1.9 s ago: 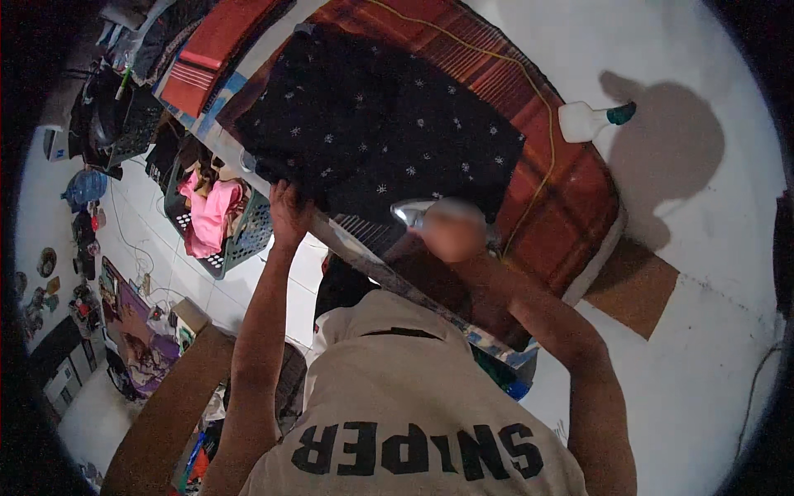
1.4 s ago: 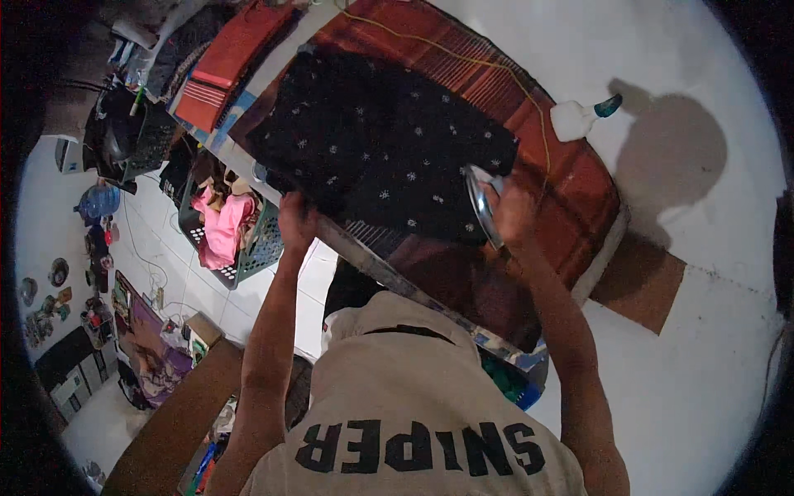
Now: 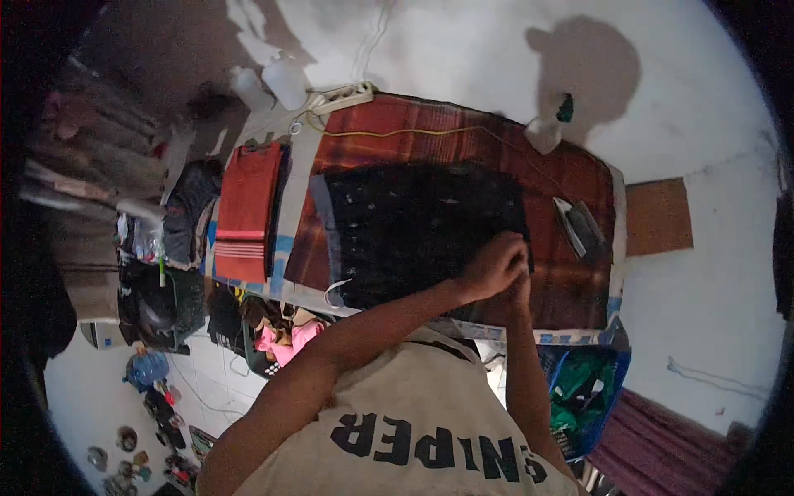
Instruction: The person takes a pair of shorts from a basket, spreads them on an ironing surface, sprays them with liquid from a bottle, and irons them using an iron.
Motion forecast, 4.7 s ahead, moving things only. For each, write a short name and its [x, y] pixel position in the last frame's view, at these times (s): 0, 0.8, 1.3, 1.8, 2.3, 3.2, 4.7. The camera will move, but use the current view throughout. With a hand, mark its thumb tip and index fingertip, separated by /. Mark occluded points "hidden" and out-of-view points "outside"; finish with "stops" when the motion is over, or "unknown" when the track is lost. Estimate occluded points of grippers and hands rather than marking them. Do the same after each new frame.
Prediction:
left hand: [511, 270]/[512, 248] [336, 285]/[319, 279] [329, 303]/[327, 303] [325, 302]/[328, 296] [323, 301]/[325, 299] [328, 299]/[324, 300] [333, 192]/[331, 181]
right hand: [518, 259]/[502, 252] [510, 268]/[524, 262] [506, 292]/[513, 288] [500, 294]/[512, 288] [514, 285]/[517, 286] [526, 266]/[530, 263] [510, 177]/[516, 178]

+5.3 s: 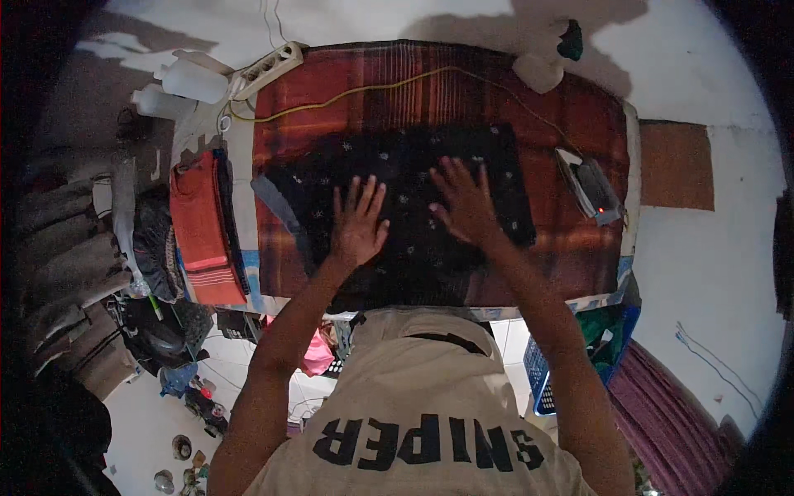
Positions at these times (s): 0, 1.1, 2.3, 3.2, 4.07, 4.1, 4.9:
black patterned shorts: [403, 211] [404, 205] [378, 214] [407, 201] [395, 206] [390, 212] [401, 207]
white spray bottle with green nozzle: [543, 66] [543, 66] [449, 204] [543, 272] [460, 157] [446, 144] [372, 47]
left hand: [388, 222]/[388, 189] [420, 263]/[408, 226] [364, 376]/[368, 372] [321, 291]/[322, 286] [324, 305]/[310, 301] [336, 303]/[320, 299] [425, 291]/[425, 284]
right hand: [435, 197]/[436, 167] [508, 208]/[530, 184] [427, 138]/[432, 150] [518, 227]/[531, 215] [406, 110]/[423, 121] [398, 93]/[416, 103] [577, 167]/[593, 150]

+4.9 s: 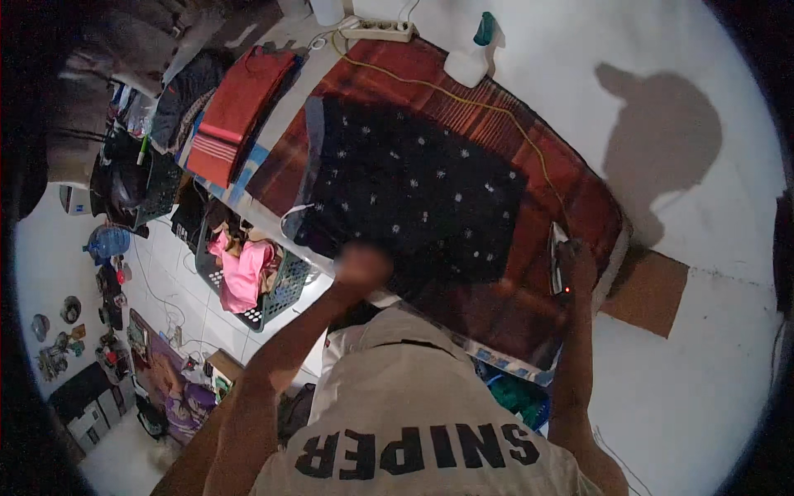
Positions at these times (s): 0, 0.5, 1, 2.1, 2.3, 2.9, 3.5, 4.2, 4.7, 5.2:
black patterned shorts: [407, 192] [399, 183] [392, 189] [391, 188] [390, 197] [398, 187] [398, 187] [392, 195] stops
clothes iron with yellow cord: [563, 259] [423, 229] [397, 252] [447, 224] [478, 202] [471, 233] [451, 163] [402, 154] [378, 137] [398, 122]
left hand: [383, 274]/[387, 267] [328, 229]/[310, 221] [334, 243]/[314, 233] [328, 248]/[314, 241] [334, 245]/[319, 237] [383, 219]/[377, 191] [380, 189]/[373, 159] [326, 125]/[301, 123] [317, 138]/[307, 138] [332, 102]/[332, 96]
right hand: [563, 244]/[582, 238] [407, 230]/[420, 217] [385, 264]/[396, 245] [446, 223]/[456, 209] [483, 188]/[496, 181] [462, 242]/[470, 230] [438, 164]/[451, 157] [382, 161]/[397, 151] [352, 148]/[368, 136] [393, 127]/[413, 120]

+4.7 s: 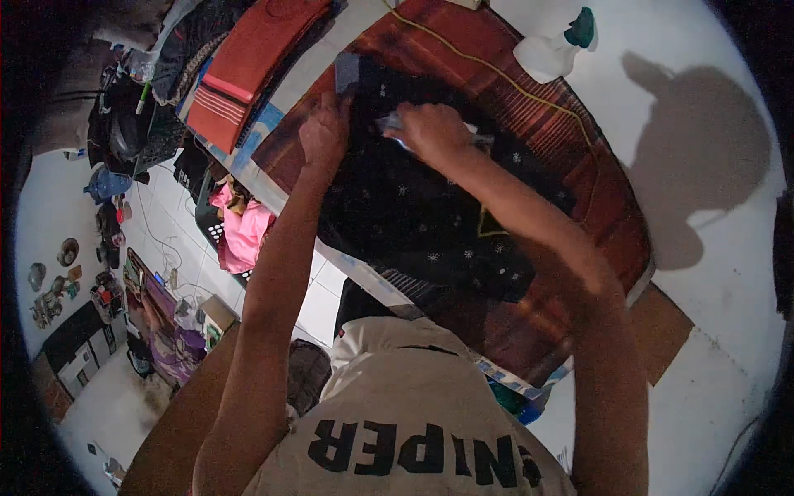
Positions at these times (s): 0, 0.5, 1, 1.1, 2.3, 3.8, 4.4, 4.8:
clothes iron with yellow cord: [432, 133] [470, 128] [451, 109] [456, 112] [468, 124] [471, 172] [507, 212] [521, 217]
left hand: [347, 103]/[334, 101] [372, 61]/[372, 54] [368, 75]/[352, 59] [375, 73]/[358, 52] [364, 72]/[361, 57] [359, 108]/[327, 93] [427, 183]/[423, 147] [440, 196]/[435, 159]
right hand: [390, 128]/[412, 115] [445, 111]/[470, 108] [413, 87]/[437, 80] [414, 92]/[440, 87] [449, 107]/[473, 100] [436, 173]/[454, 158] [487, 203]/[495, 202] [513, 204]/[527, 201]

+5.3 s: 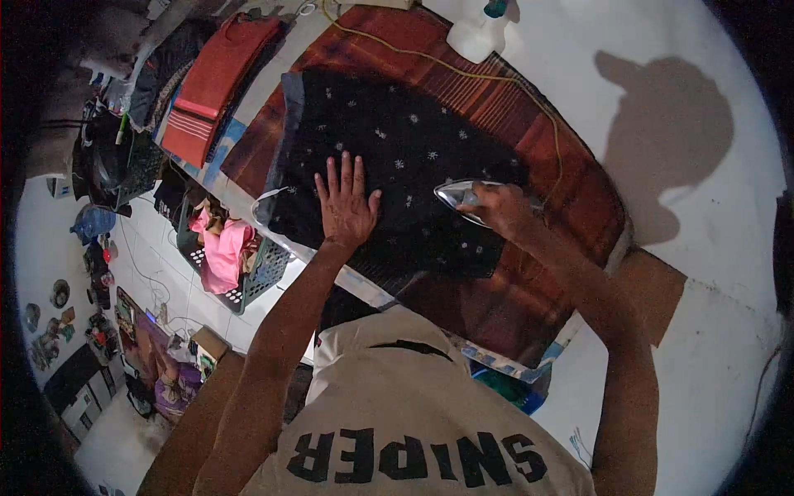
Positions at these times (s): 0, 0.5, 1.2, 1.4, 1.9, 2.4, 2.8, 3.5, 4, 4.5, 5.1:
black patterned shorts: [391, 176] [391, 176] [391, 176] [391, 176] [391, 176] [382, 177] [379, 170] [382, 176] [380, 163] stops
clothes iron with yellow cord: [484, 203] [478, 181] [443, 197] [475, 247] [412, 233] [333, 187] [377, 185] [338, 147] [337, 198] [330, 236] [376, 260]
left hand: [375, 188]/[357, 156] [372, 187]/[354, 155] [365, 185]/[353, 154] [367, 185]/[355, 154] [351, 194]/[336, 167] [288, 185]/[265, 164] [291, 161]/[271, 140] [289, 150]/[274, 147] [279, 198]/[265, 193] [265, 203]/[267, 203] [264, 200]/[259, 198]
right hand: [459, 204]/[472, 190] [459, 163]/[477, 157] [424, 201]/[436, 181] [463, 252]/[461, 235] [402, 228]/[415, 209] [336, 172]/[353, 162] [375, 187]/[394, 171] [342, 139]/[363, 125] [326, 201]/[344, 186] [314, 244]/[324, 222] [358, 274]/[362, 258]

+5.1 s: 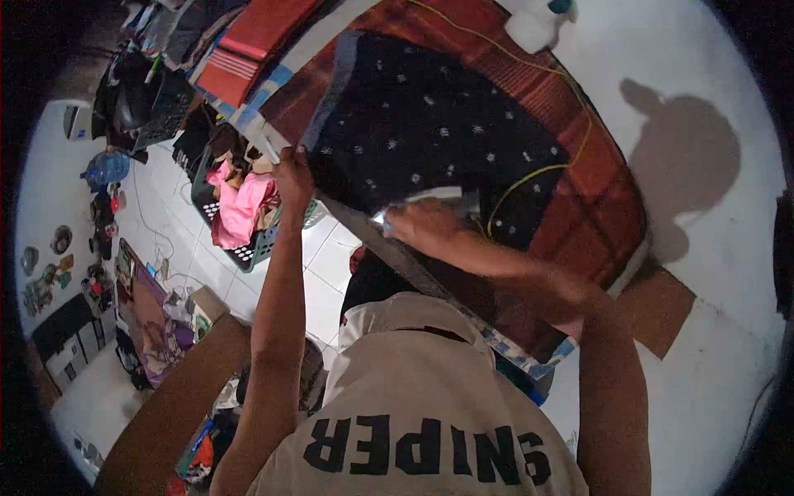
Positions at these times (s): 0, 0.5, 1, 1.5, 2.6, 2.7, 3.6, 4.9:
black patterned shorts: [428, 139] [437, 145] [437, 145] [441, 143] [173, 13] [185, 9] [450, 169] [452, 164]
clothes iron with yellow cord: [426, 217] [544, 205] [535, 265] [594, 283] [591, 290] stops
left hand: [305, 146]/[299, 145] [440, 203]/[438, 168] [455, 228]/[464, 195] [505, 242]/[511, 230] unknown
right hand: [393, 236]/[400, 220] [530, 190]/[546, 186] [517, 271]/[522, 254] [569, 261]/[597, 253] unknown

